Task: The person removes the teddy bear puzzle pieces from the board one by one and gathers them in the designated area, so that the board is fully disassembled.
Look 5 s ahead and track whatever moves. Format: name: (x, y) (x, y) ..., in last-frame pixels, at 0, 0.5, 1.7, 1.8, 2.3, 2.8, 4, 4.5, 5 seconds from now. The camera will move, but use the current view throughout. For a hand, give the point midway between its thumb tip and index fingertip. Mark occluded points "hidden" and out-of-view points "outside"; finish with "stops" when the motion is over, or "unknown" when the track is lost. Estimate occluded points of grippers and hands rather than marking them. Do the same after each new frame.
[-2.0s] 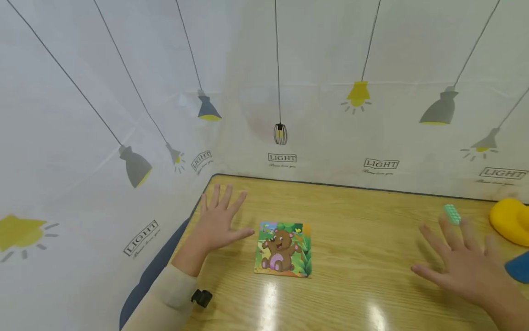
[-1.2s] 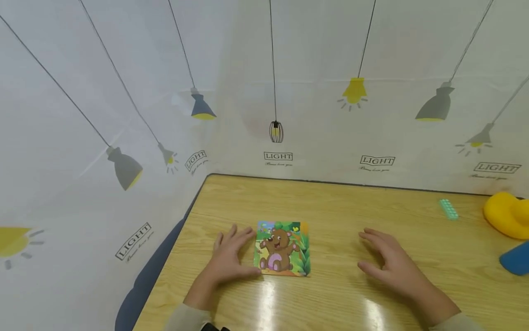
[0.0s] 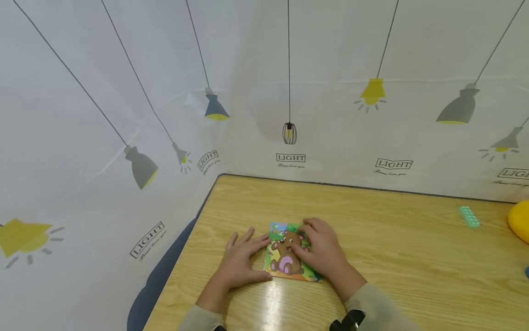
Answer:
puzzle corner piece with blue sky: (278, 231) (278, 231) (278, 230) (279, 230) (278, 230) (278, 230) (307, 233) (344, 235) (355, 234)
right hand: (294, 235) (281, 231) (279, 234) (279, 234) (278, 233) (277, 231) (310, 233) (346, 234) (354, 234)

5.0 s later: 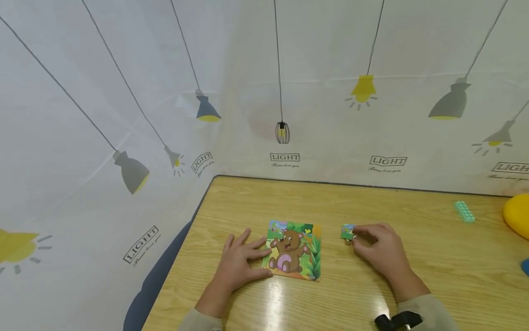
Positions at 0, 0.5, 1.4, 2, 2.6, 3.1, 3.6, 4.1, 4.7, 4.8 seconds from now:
right hand: (349, 232) (350, 233) (349, 232) (346, 234) (342, 238) (328, 233) (298, 233) (295, 230) stops

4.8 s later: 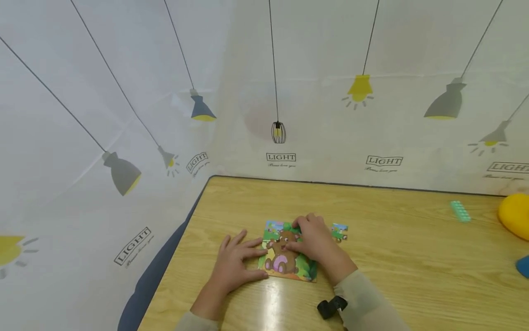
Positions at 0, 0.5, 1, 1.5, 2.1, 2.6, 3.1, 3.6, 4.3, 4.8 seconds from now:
puzzle piece with bear's head: (289, 231) (289, 231) (289, 231) (290, 231) (311, 238) (323, 240) (357, 239) (369, 237) stops
right hand: (289, 234) (289, 233) (289, 231) (293, 230) (315, 237) (326, 238) (360, 239) (372, 237) (372, 233) (372, 232)

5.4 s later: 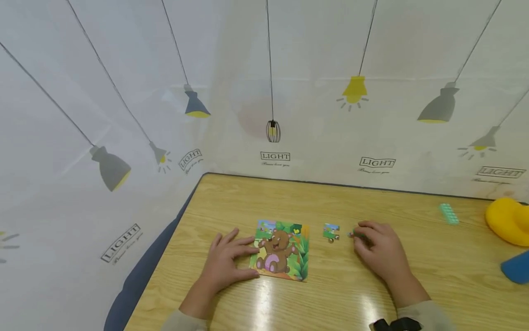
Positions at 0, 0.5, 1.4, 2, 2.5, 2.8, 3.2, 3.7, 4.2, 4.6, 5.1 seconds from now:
puzzle corner piece with green leaves and orange edge: (301, 233) (301, 233) (301, 233) (301, 233) (302, 231) (301, 230) (302, 229) (301, 230) (302, 233) (315, 236) (342, 241)
right hand: (350, 230) (313, 231) (298, 230) (298, 230) (299, 231) (297, 231) (291, 233) (294, 233) (302, 232) (317, 236) (342, 243)

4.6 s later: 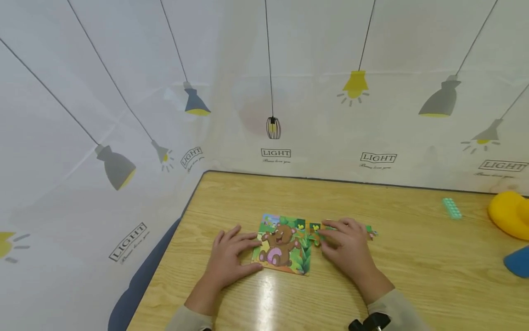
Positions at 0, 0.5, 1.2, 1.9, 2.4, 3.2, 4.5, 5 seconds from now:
puzzle corner piece with green leaves and orange edge: (317, 233) (343, 236) (391, 236) (392, 237) (392, 237) hidden (394, 239) (394, 239)
right hand: (318, 232) (343, 239) (388, 239) (389, 237) (386, 240) (368, 230) (271, 234) (271, 237)

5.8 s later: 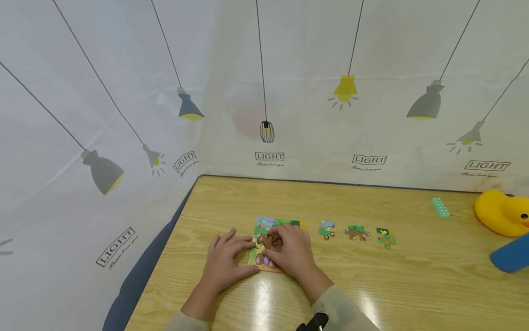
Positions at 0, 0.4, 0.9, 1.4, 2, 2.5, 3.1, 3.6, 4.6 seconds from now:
puzzle edge piece with bear's paw: (262, 243) (261, 243) (262, 243) (264, 245) (288, 250) (311, 252) (326, 253) stops
right hand: (266, 239) (265, 237) (265, 238) (265, 241) (288, 249) (310, 251) (325, 250) (327, 247) (328, 244)

